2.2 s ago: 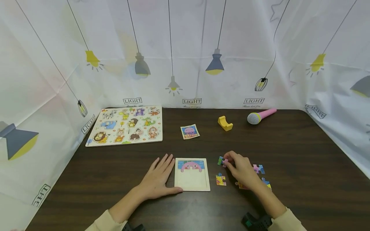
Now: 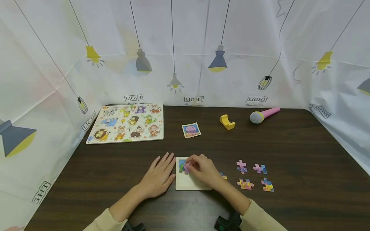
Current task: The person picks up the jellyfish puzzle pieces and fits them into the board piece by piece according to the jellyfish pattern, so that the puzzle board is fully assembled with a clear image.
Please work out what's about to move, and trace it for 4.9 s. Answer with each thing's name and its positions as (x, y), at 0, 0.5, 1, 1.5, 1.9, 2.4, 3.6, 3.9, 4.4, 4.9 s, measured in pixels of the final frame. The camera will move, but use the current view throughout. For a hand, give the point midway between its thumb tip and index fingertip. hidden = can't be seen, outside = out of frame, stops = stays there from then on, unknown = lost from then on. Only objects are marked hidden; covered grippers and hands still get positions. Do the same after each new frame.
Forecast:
right hand: (192, 164) (190, 167) (189, 170) (188, 171) (188, 171) (187, 169) (228, 158) (241, 158) (245, 162) (244, 163)

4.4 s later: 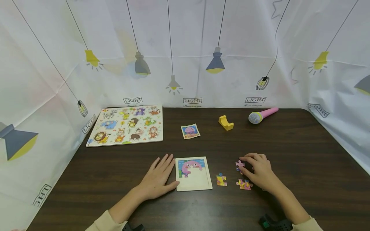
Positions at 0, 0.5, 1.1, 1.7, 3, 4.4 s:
pink jellyfish mouth and tentacles puzzle piece: (240, 166) (240, 166) (240, 168) (241, 165) (209, 165) (193, 171)
right hand: (244, 162) (243, 163) (244, 163) (243, 162) (212, 159) (197, 166)

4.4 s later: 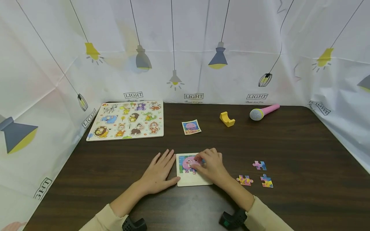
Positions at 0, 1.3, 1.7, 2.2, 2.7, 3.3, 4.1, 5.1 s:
pink and blue edge puzzle piece: hidden hidden hidden (259, 165) (260, 165) (260, 165) (233, 157) (204, 161)
right hand: (198, 163) (214, 157) (240, 155) (259, 160) (264, 164) (265, 165) (242, 155) (212, 158)

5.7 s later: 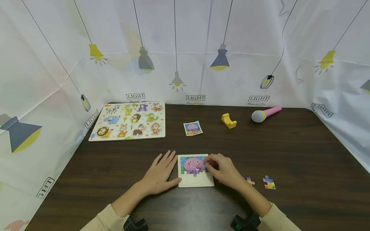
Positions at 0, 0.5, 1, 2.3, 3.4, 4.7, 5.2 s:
yellow and orange corner puzzle piece: hidden hidden hidden hidden (223, 176) (223, 175) (213, 172)
right hand: (210, 163) (209, 165) (207, 167) (208, 169) (226, 174) (228, 170) (216, 165)

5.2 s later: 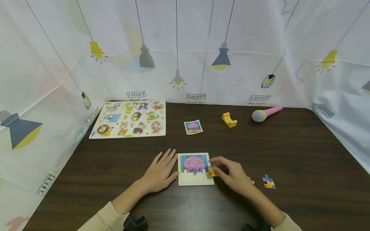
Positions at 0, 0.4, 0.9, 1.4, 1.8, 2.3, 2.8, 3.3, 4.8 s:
yellow and orange corner puzzle piece: (213, 171) (200, 171) (189, 172) (187, 176) stops
right hand: (217, 164) (205, 164) (194, 165) (192, 169) (191, 171) (191, 173) (190, 174) stops

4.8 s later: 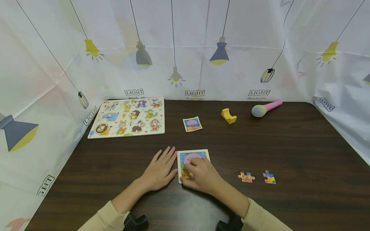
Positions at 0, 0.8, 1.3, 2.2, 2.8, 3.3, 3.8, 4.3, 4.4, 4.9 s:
orange, yellow and pink edge puzzle piece: (246, 177) (246, 177) (246, 177) (246, 177) (246, 177) (246, 178) (246, 178) (246, 178) (246, 179) (239, 180)
right hand: (191, 174) (190, 172) (198, 174) (244, 168) (250, 172) (249, 173) (248, 177) (249, 177) (249, 177) (244, 177)

